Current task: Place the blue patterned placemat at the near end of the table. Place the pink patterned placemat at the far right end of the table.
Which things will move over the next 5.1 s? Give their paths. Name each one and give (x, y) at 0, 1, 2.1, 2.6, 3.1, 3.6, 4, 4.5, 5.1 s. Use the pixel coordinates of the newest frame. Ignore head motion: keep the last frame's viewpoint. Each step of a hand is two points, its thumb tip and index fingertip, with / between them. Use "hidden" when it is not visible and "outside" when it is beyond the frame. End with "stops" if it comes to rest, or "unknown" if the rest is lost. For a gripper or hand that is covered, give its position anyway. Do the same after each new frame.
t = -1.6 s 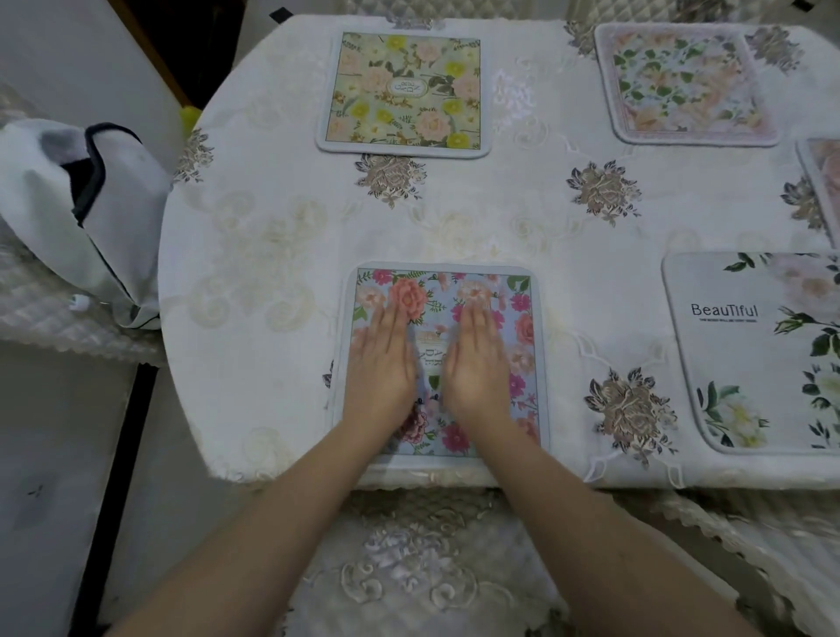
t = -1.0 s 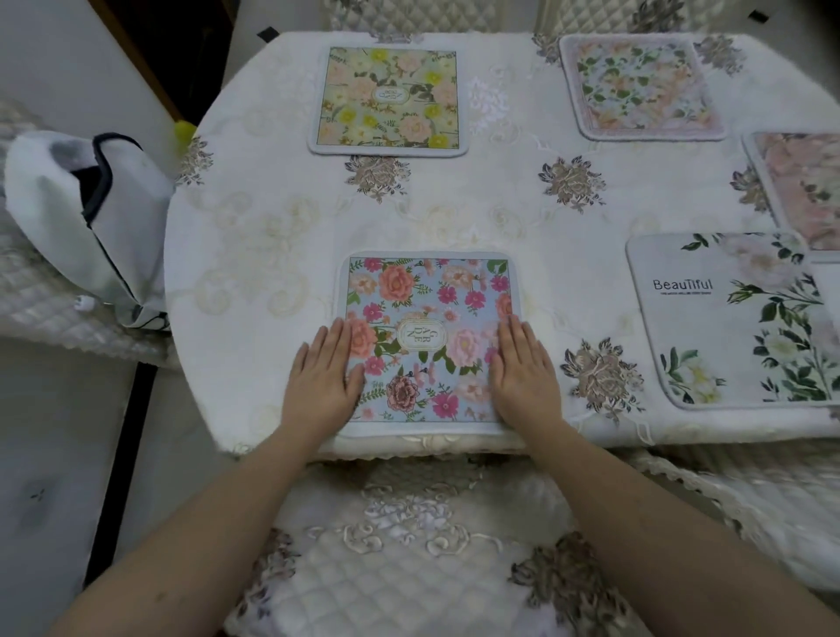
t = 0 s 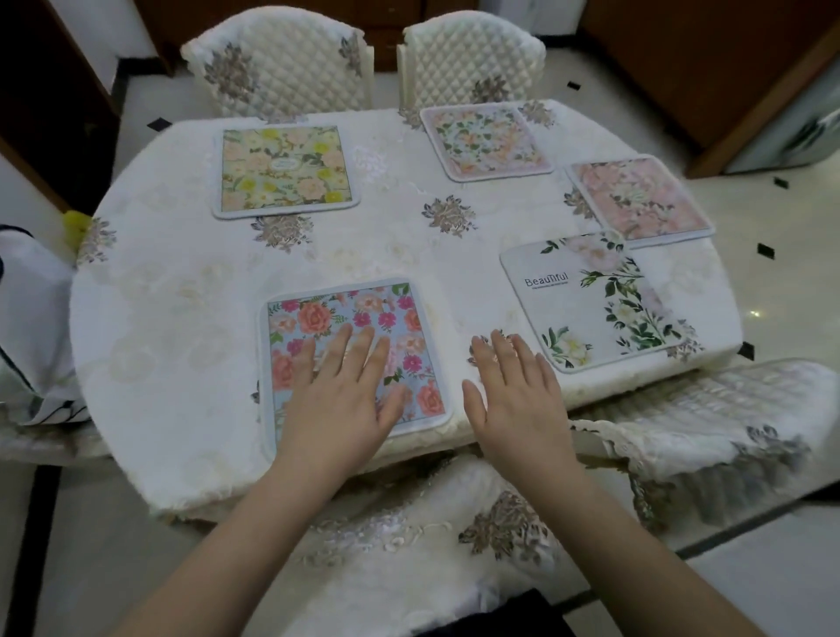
left hand: (401, 381)/(378, 342) (627, 334)/(590, 300) (824, 285)/(777, 255) (806, 279)/(762, 256) outside/(827, 229) outside/(830, 199) (804, 183)/(765, 172) (753, 158)/(713, 159) (724, 166)/(693, 177)
right hand: (470, 381)/(483, 350) (672, 333)/(662, 304) outside/(821, 270) (837, 289)/(815, 269) outside outside (833, 176)/(807, 164) (763, 150)/(739, 138) (729, 130)/(691, 131)

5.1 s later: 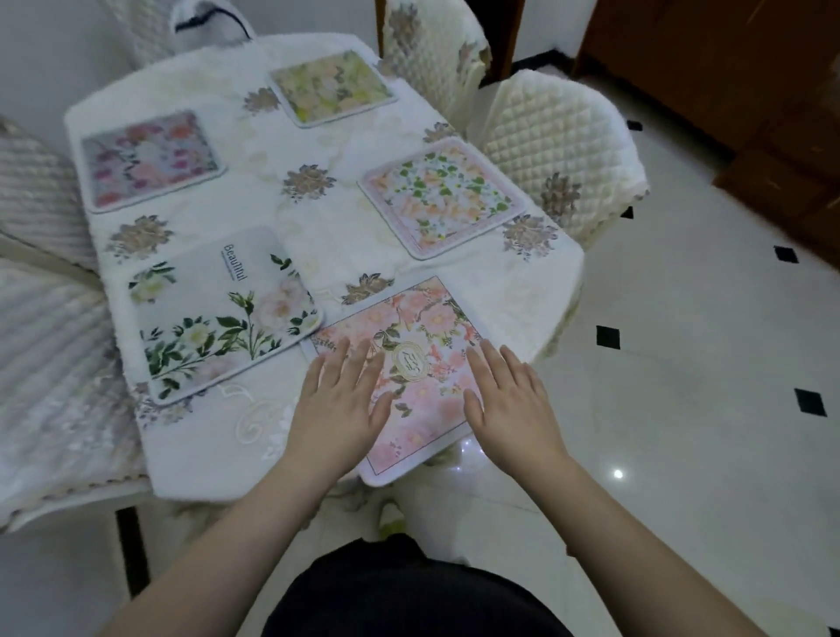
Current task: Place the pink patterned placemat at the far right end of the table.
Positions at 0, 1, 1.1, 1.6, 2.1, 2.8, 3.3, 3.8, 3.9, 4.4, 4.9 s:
pink floral placemat with white border: (409, 361) (409, 361) (409, 361) (409, 361) (410, 362) (432, 369) (501, 320) (700, 272) (733, 261) (776, 193) (797, 130)
left hand: (386, 391)/(372, 362) (401, 382)/(381, 378) (401, 383)/(382, 381) (391, 389)/(366, 368) (341, 389)/(311, 383) (357, 391)/(350, 369) (410, 317)/(412, 299) (612, 248)/(614, 228) (643, 237)/(645, 218) (685, 170)/(690, 152) (716, 101)/(713, 93)
right hand: (470, 391)/(471, 348) (447, 345)/(435, 321) (444, 354)/(437, 328) (451, 342)/(450, 310) (471, 315)/(477, 302) (502, 335)/(497, 323) (599, 310)/(593, 290) (826, 286)/(817, 265) outside outside outside

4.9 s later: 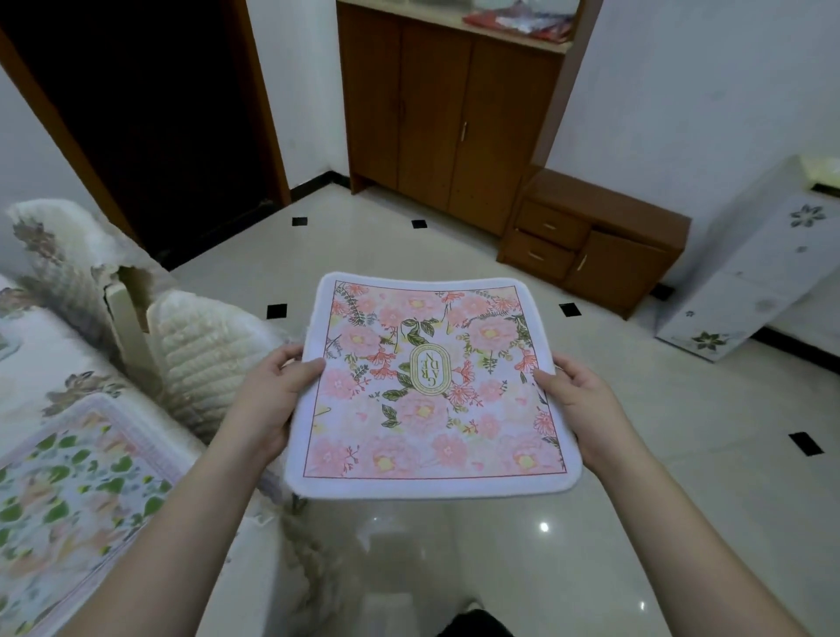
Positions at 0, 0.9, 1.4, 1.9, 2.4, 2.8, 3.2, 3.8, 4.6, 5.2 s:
pink floral placemat with white border: (430, 369) (413, 218) (342, 175) (301, 142) (231, 149) (172, 138) (129, 117) (22, 121) outside outside
left hand: (323, 363)/(320, 350) (343, 223)/(337, 217) (279, 183)/(272, 177) (249, 149)/(241, 145) (184, 163)/(174, 160) (121, 150)/(109, 149) (83, 130)/(73, 131) outside outside outside
right hand: (535, 373)/(528, 356) (475, 208)/(472, 196) (395, 164)/(395, 155) (345, 129)/(342, 122) (272, 132)/(266, 127) (214, 120)/(208, 116) (164, 99)/(158, 94) (52, 97)/(42, 96) outside outside

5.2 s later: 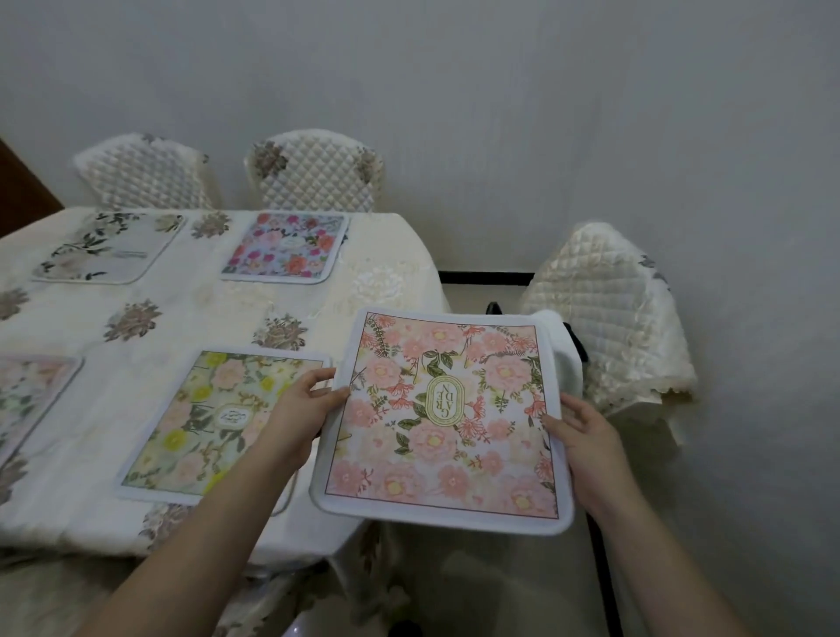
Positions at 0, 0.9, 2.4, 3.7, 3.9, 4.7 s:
pink floral placemat with white border: (445, 401) (395, 326) (363, 322) (365, 329) stops
left hand: (348, 386)/(345, 375) (328, 320)/(323, 317) (332, 318)/(327, 300) (353, 334)/(347, 315) (361, 347)/(351, 329) (346, 330)/(334, 318)
right hand: (539, 415)/(548, 395) (458, 321)/(463, 312) (408, 313)/(412, 303) (380, 319)/(381, 301) (384, 344)/(386, 327) (398, 322)/(404, 311)

